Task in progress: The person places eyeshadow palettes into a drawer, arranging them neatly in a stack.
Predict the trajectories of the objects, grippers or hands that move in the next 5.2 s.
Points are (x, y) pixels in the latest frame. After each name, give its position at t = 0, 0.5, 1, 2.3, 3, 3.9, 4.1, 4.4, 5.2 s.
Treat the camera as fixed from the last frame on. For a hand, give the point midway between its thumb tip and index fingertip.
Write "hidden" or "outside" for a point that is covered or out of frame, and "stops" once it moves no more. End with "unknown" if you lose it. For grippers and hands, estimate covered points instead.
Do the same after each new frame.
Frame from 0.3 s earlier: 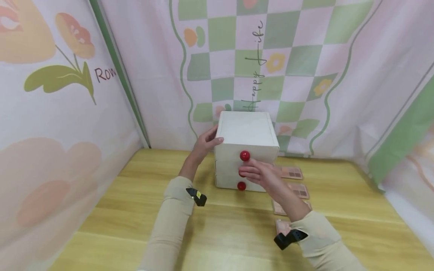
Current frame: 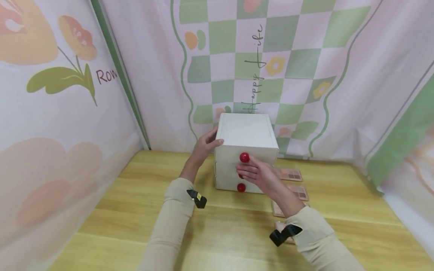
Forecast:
white drawer with red knob: (245, 156) (245, 156) (246, 157) (246, 161) (247, 166) (248, 172) (248, 174) stops
right hand: (253, 159) (250, 157) (249, 159) (250, 169) (250, 181) (250, 196) (249, 200) (249, 202) (266, 209)

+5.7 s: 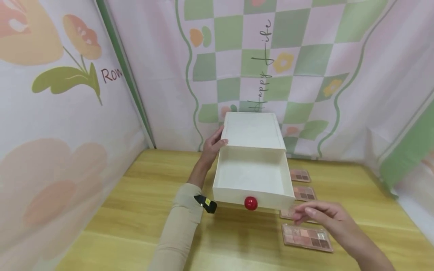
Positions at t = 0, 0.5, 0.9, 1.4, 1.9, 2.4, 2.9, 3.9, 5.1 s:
pink eyeshadow palette: (299, 175) (299, 175) (299, 175) (299, 175) (299, 175) (299, 175) (297, 173) (302, 169) (310, 152)
right hand: (310, 210) (336, 181) (336, 172) (324, 170) (318, 172) (311, 174) (309, 174) (319, 172) (335, 155)

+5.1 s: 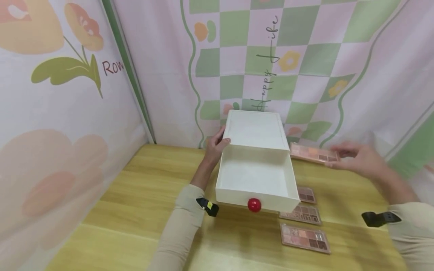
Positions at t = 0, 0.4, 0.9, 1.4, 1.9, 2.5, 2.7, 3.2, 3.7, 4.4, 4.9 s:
pink eyeshadow palette: (314, 154) (318, 153) (307, 155) (287, 159) (265, 162) (247, 169) (244, 171) (244, 173) stops
right hand: (338, 157) (343, 156) (332, 158) (312, 162) (288, 164) (268, 171) (266, 173) (268, 178) (279, 165) (319, 166) (329, 180)

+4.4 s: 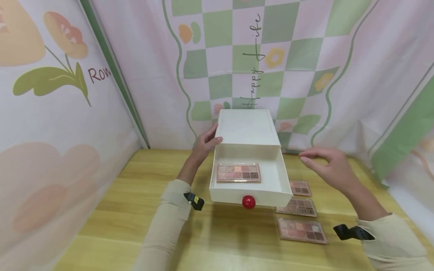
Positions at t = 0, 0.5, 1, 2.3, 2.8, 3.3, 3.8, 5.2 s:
pink eyeshadow palette: (299, 188) (299, 188) (299, 188) (298, 188) (298, 188) (299, 188) (298, 183) (305, 165)
right hand: (309, 160) (321, 173) (316, 178) (310, 187) (311, 187) (312, 188) (313, 184) (330, 167)

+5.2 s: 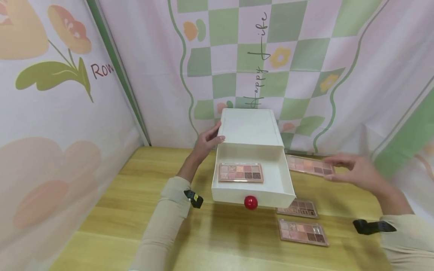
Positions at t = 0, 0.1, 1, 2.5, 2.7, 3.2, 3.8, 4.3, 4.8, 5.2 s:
pink eyeshadow palette: (310, 166) (311, 164) (314, 157) (253, 164) (249, 165) (242, 168) stops
right hand: (334, 169) (335, 168) (342, 161) (276, 166) (272, 167) (264, 170) (263, 173) (273, 162) (291, 167) (304, 171)

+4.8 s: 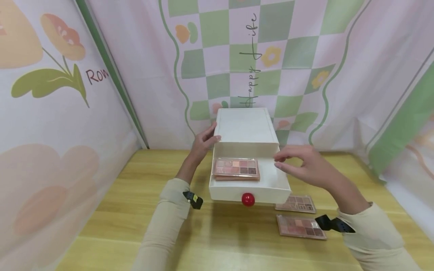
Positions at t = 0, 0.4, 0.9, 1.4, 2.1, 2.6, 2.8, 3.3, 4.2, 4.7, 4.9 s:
beige-brown eyeshadow palette: (296, 204) (296, 204) (296, 204) (296, 204) (296, 204) (296, 204) (297, 204) (297, 204) (297, 203) (298, 198) (301, 193)
right hand: (285, 164) (298, 167) (310, 179) (315, 190) (317, 199) (315, 203) (316, 203) (313, 204) (314, 204) (316, 199) (317, 195)

